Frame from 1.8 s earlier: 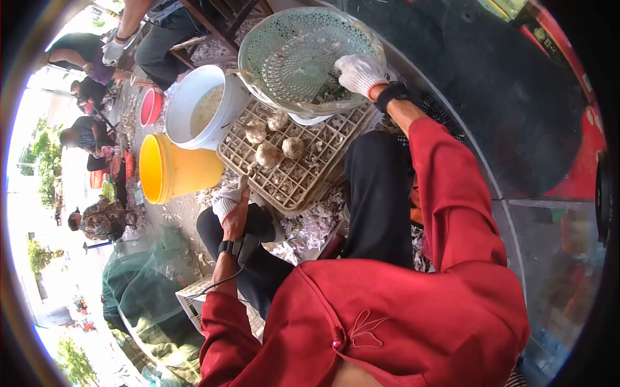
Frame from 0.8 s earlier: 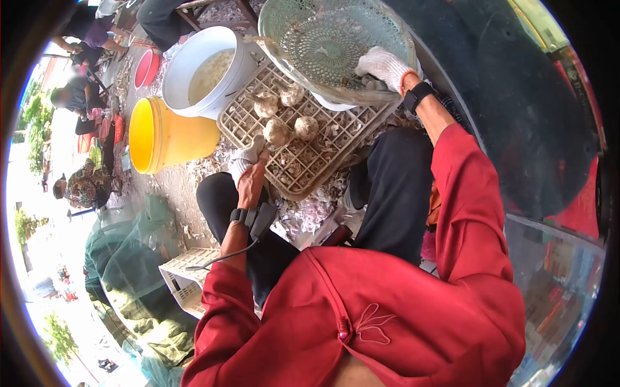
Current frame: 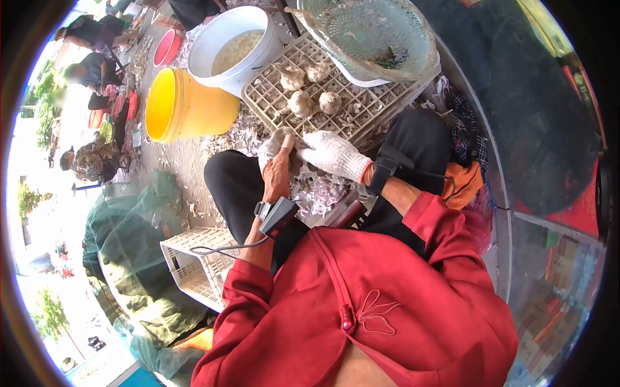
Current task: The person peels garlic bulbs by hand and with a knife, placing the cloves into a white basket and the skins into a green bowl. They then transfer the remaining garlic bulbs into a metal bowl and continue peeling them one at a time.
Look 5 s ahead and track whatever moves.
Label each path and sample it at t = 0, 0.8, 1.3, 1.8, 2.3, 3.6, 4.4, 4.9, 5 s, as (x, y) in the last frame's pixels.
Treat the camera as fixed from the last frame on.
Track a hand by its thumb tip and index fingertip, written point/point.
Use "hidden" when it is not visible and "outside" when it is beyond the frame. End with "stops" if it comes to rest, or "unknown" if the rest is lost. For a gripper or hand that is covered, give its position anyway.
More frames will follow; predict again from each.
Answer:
garlic bulb with long stem: (301, 104) (305, 109) (300, 124) (295, 130) (279, 147) (289, 150) (288, 155) (279, 156) (286, 153)
small knife: (301, 142) (323, 106) (316, 108) (313, 109) (305, 126) (474, 24) hidden hidden hidden
key bunch with blue and green charms: (389, 58) (389, 58) (389, 58) (389, 58) (389, 58) (454, 28) (413, 86) (368, 106) (371, 105)
left hand: (288, 136)/(295, 142) (317, 104)/(314, 95) (290, 124)/(287, 124) (282, 115)/(295, 119) (265, 118)/(288, 123) (281, 123)/(306, 130) (277, 128)/(300, 137) (264, 129)/(282, 133) (267, 126)/(288, 132)
right hand: (299, 154)/(306, 146) (324, 113)/(326, 115) (320, 112)/(321, 107) (312, 115)/(312, 107) (298, 133)/(303, 129) (460, 35)/(457, 38) (419, 70)/(418, 74) (378, 81)/(376, 87) (383, 85)/(383, 92)

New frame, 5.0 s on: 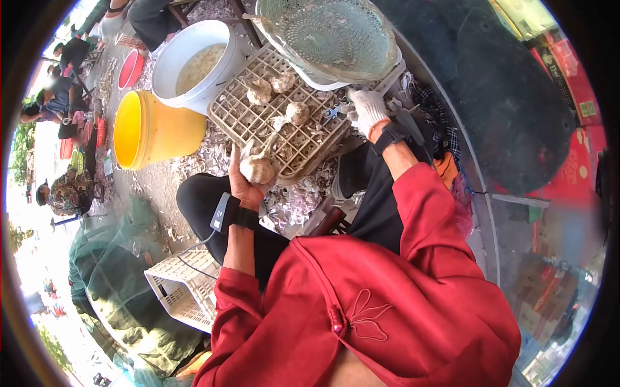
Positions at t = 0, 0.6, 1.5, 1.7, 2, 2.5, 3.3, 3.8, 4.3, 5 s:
garlic bulb with long stem: (258, 168) (268, 169) (259, 180) (266, 193) (253, 196) (257, 200) (252, 209) (254, 207) (285, 253) (264, 227)
small knife: hidden (295, 143) (282, 159) (279, 163) (275, 168) (273, 165) (270, 160) (278, 163) (288, 168) hidden
left hand: (236, 144)/(258, 147) (243, 147)/(266, 149) (237, 160)/(246, 167) (241, 176)/(252, 178) (223, 185)/(252, 174) (232, 178)/(249, 178) (228, 188)/(253, 186) (233, 182)/(248, 186) (232, 190)/(263, 181) (233, 190)/(269, 187)
right hand: (350, 88)/(350, 95) (277, 158)/(281, 156) (274, 177)/(280, 177) (274, 172)/(281, 172) (279, 173)/(284, 172) (276, 201)/(280, 196) (259, 181)/(269, 176) (253, 194)/(254, 184) (275, 184)/(275, 193) (272, 221)/(253, 207)

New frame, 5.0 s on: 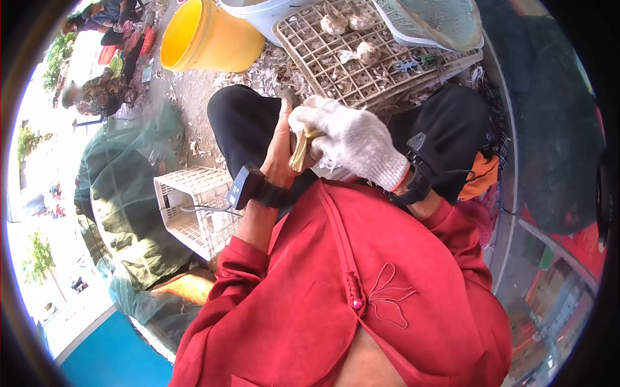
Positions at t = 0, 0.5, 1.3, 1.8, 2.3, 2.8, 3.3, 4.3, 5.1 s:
garlic bulb with long stem: (305, 142) (316, 129) (310, 131) (310, 127) (316, 115) (312, 127) (305, 119) (296, 119) (329, 93)
small knife: hidden hidden hidden (338, 88) (368, 91) hidden hidden (344, 70) (349, 60)
left hand: (283, 98)/(324, 106) (290, 101)/(307, 107) (294, 94)/(303, 90) (288, 92)/(295, 89) (286, 98)/(292, 91) (282, 61)/(318, 77) (294, 96)/(308, 85) (234, 81)/(268, 66) (313, 49)/(322, 62)
right hand: (318, 136)/(304, 113) (327, 117)/(326, 99) (314, 118)/(312, 104) (314, 111)/(308, 102) (338, 91)/(331, 91) (316, 106)/(315, 82) (311, 102)/(311, 88) (315, 86)/(314, 89) (328, 65)/(332, 51)

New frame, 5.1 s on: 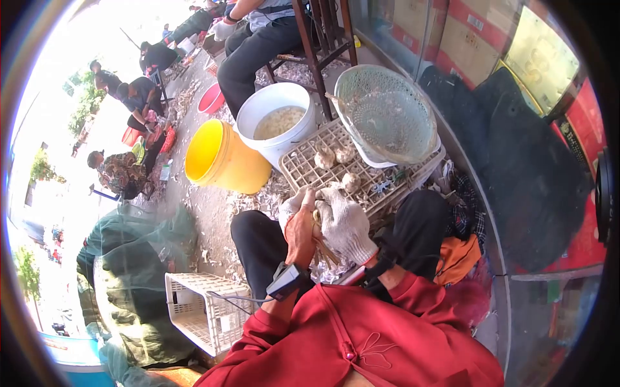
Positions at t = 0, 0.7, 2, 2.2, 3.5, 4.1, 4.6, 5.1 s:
green plastic colander bowl: (386, 114) (386, 114) (386, 114) (386, 114) (386, 111) (398, 111) (371, 124) (295, 205)
garlic bulb with long stem: (319, 223) (317, 221) (308, 248) (298, 250) (284, 224) (278, 236) (264, 235) (246, 243)
small knife: (332, 197) (334, 190) (332, 212) (322, 225) hidden hidden (439, 146) hidden
left hand: (307, 192)/(315, 200) (304, 206)/(308, 203) (296, 220)/(307, 224) (285, 224)/(297, 224) (266, 207)/(280, 204) (261, 221)/(270, 218) (253, 226)/(249, 213) (225, 228)/(241, 221)
right hand: (317, 205)/(319, 194) (322, 203)/(320, 209) (326, 219)/(323, 229) (312, 238)/(308, 238) (401, 147)/(391, 154) (422, 145)/(419, 150) (417, 154)/(421, 162) (342, 208)/(352, 208)

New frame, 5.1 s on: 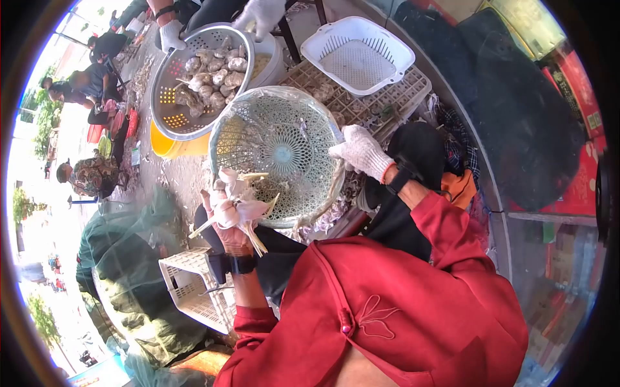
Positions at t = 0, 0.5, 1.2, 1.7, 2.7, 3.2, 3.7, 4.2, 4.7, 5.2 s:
green plastic colander bowl: (278, 155) (263, 192) (261, 210) (278, 197) stops
garlic bulb with long stem: (231, 209) (228, 210) (205, 225) (221, 228) (269, 211) (269, 215) (271, 222) (266, 223) (273, 222) (272, 230)
small knife: hidden hidden hidden hidden (349, 99) hidden hidden hidden hidden (433, 52)
white plastic basket: (357, 56) (357, 56) (357, 56) (357, 56) (357, 56) (371, 48) (388, 37) (409, 11) (316, 17) (379, 22)
left hand: (204, 198)/(221, 186) (201, 200)/(215, 189) (183, 224)/(191, 216) (200, 222)/(211, 218) (246, 195)/(260, 190) (250, 200)/(261, 193) (248, 209)/(259, 203) (244, 209)/(255, 204) (250, 207)/(262, 199) (251, 214)/(263, 206)
right hand: (333, 150)/(343, 149) (297, 169)/(304, 160) (303, 202)/(308, 195) (304, 200)/(310, 200) (337, 107)/(336, 113) (381, 66)/(379, 78) (404, 69)/(401, 70) (447, 51)/(445, 55) (374, 36)/(370, 42) (410, 53)/(405, 60)

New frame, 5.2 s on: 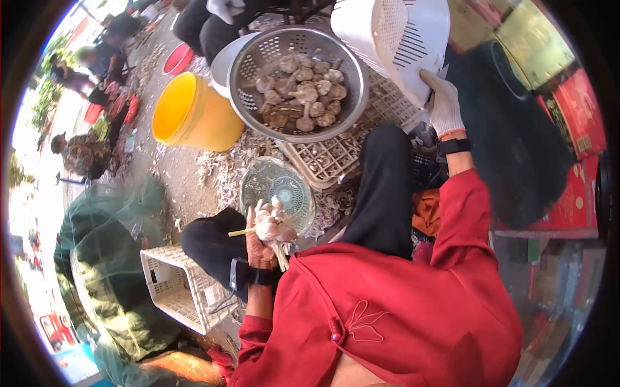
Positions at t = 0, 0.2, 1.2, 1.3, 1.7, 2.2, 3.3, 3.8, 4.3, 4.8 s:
garlic bulb with long stem: (270, 226) (270, 226) (286, 206) (285, 206) (279, 198) (307, 168) (304, 180) (316, 178) (328, 164) (298, 140)
small knife: (443, 74) (460, 99) (339, 132) (337, 134) (331, 142) hidden hidden (336, 135) (338, 130) hidden
white plastic basket: (397, 41) (415, 63) (398, 74) stops
garlic clove: hidden hidden hidden hidden (297, 168) hidden (398, 86) stops
left hand: (250, 207)/(263, 201) (251, 208)/(264, 201) (263, 182)/(279, 179) (261, 179)/(277, 179) (264, 183)/(266, 169) (280, 142)/(299, 143) (293, 138)/(303, 149) (297, 144)/(298, 141) (317, 128)/(314, 126) (277, 118)/(288, 117)
right hand: (422, 72)/(416, 78) (442, 96)/(439, 102) (329, 143)/(324, 143) (300, 169)/(301, 164) (316, 146)/(309, 152) (374, 88)/(366, 91) (303, 159)/(304, 153) (325, 138)/(322, 152) (327, 132)/(326, 139) (393, 66)/(389, 77)

